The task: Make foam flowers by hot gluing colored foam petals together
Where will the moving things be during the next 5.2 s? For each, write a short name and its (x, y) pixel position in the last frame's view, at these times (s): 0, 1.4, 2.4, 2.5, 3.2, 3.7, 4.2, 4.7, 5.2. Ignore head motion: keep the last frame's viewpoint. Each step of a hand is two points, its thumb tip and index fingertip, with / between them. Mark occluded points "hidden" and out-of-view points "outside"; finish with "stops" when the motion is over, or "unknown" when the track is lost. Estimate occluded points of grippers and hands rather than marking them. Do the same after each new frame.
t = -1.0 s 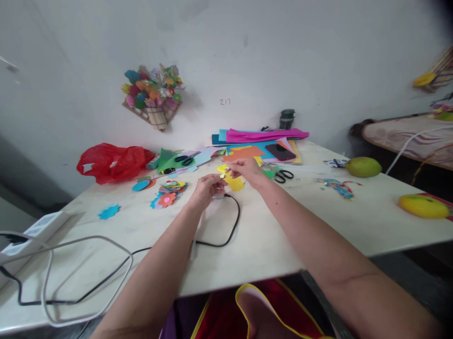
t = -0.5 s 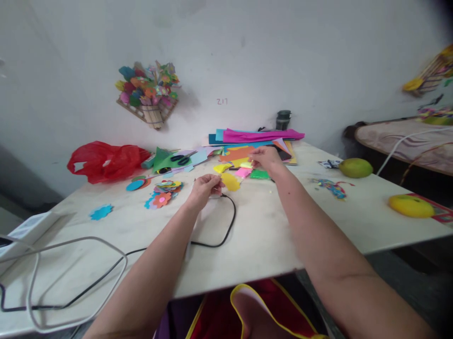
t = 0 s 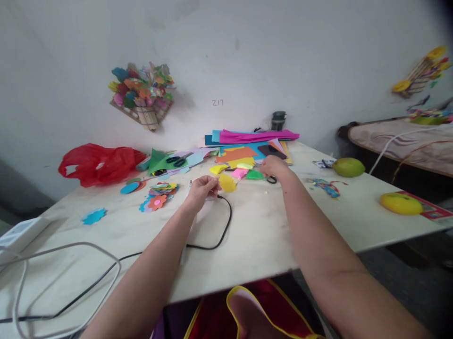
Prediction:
pale yellow-green foam scrap: (245, 166) (203, 176) (208, 180) (208, 180) (211, 183) (208, 180) (210, 180) (216, 176) (246, 166)
left hand: (220, 178)/(217, 185) (201, 171)/(197, 175) (205, 175)/(202, 176) (206, 175)/(202, 177) (209, 177)/(205, 178) (205, 175)/(202, 177) (207, 175)/(203, 178) (211, 176)/(208, 179) (208, 172)/(213, 178)
right hand: (263, 170)/(263, 172) (216, 174)/(208, 172) (216, 175)/(214, 169) (216, 175)/(214, 170) (223, 175)/(216, 174) (221, 166)/(223, 170) (219, 167)/(218, 169) (222, 171)/(223, 172) (256, 159)/(253, 163)

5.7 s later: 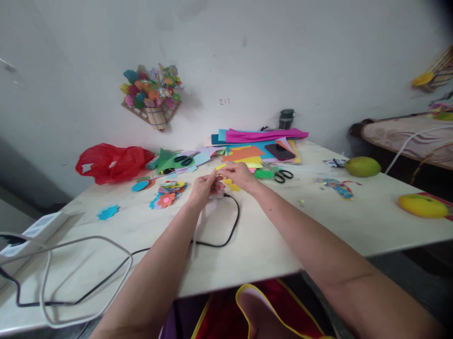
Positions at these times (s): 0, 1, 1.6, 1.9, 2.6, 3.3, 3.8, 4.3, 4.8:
left hand: (216, 171)/(222, 179) (213, 167)/(223, 184) (207, 168)/(212, 180) stops
right hand: (220, 172)/(217, 175) (219, 175)/(217, 178) (234, 164)/(233, 167) (238, 161)/(237, 167) (239, 166)/(237, 172) (235, 166)/(240, 174) (237, 165)/(238, 173) (241, 166)/(239, 172) (241, 160)/(245, 170)

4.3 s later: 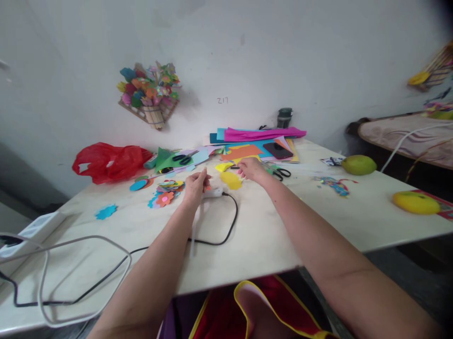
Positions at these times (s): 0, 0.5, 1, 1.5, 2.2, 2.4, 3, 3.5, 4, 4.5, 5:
right hand: (239, 165)/(237, 171) (239, 159)/(243, 168) (248, 159)/(242, 160) (246, 164)/(246, 166) (247, 166)/(247, 166) (245, 163)/(249, 168) (244, 177)/(253, 181) (244, 178)/(253, 181) (250, 181)/(249, 183) (246, 176)/(248, 179) (239, 185)/(242, 183)

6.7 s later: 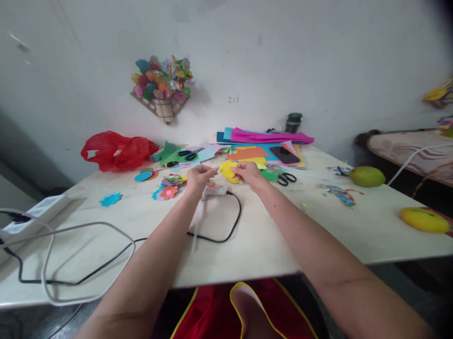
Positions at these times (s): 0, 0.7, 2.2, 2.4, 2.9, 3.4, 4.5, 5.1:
white hot glue gun: (214, 190) (214, 190) (214, 190) (209, 191) (218, 179) (243, 155) (233, 163) (234, 162)
yellow foam flower cutout: (229, 169) (232, 167) (220, 165) (199, 156) (193, 154) (207, 166) (210, 169) (211, 169)
left hand: (218, 168)/(213, 172) (214, 165)/(211, 171) (215, 167)/(213, 170) (199, 160)/(197, 161) (194, 159)/(193, 162) (209, 171)/(206, 170) (212, 172)/(211, 170) (214, 172)/(211, 171)
right hand: (231, 168)/(236, 174) (235, 166)/(240, 171) (224, 168)/(226, 174) (218, 185)/(213, 179) (223, 182)/(225, 178) (235, 167)/(239, 170) (228, 174)/(234, 176) (229, 174)/(234, 174)

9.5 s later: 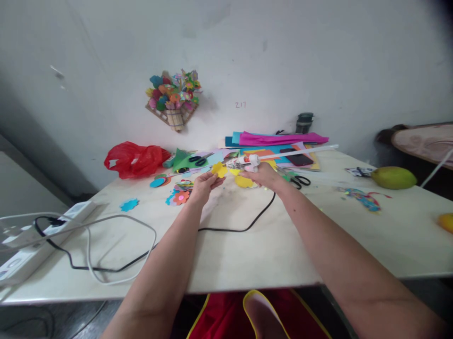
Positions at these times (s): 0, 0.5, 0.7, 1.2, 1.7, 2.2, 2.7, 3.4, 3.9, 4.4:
white hot glue gun: (246, 163) (245, 164) (245, 165) (243, 166) (245, 165) (245, 165) (246, 162) (228, 188) (229, 192) (229, 192)
yellow foam flower cutout: (220, 170) (220, 171) (220, 172) (220, 171) (220, 171) (220, 171) (219, 171) (206, 163) (219, 167) (224, 170)
left hand: (219, 175)/(218, 174) (220, 175)/(217, 176) (220, 175)/(217, 175) (220, 175)/(217, 175) (220, 175)/(217, 176) (220, 175)/(217, 175) (220, 175)/(216, 175) (208, 169)/(203, 169) (219, 172)/(216, 172) (223, 174)/(220, 174)
right hand: (241, 174)/(246, 178) (240, 176)/(244, 177) (240, 176)/(243, 177) (240, 178)/(243, 177) (240, 176)/(244, 176) (240, 177)/(244, 177) (240, 174)/(247, 178) (234, 192)/(231, 184) (253, 175)/(255, 177) (265, 189)/(267, 185)

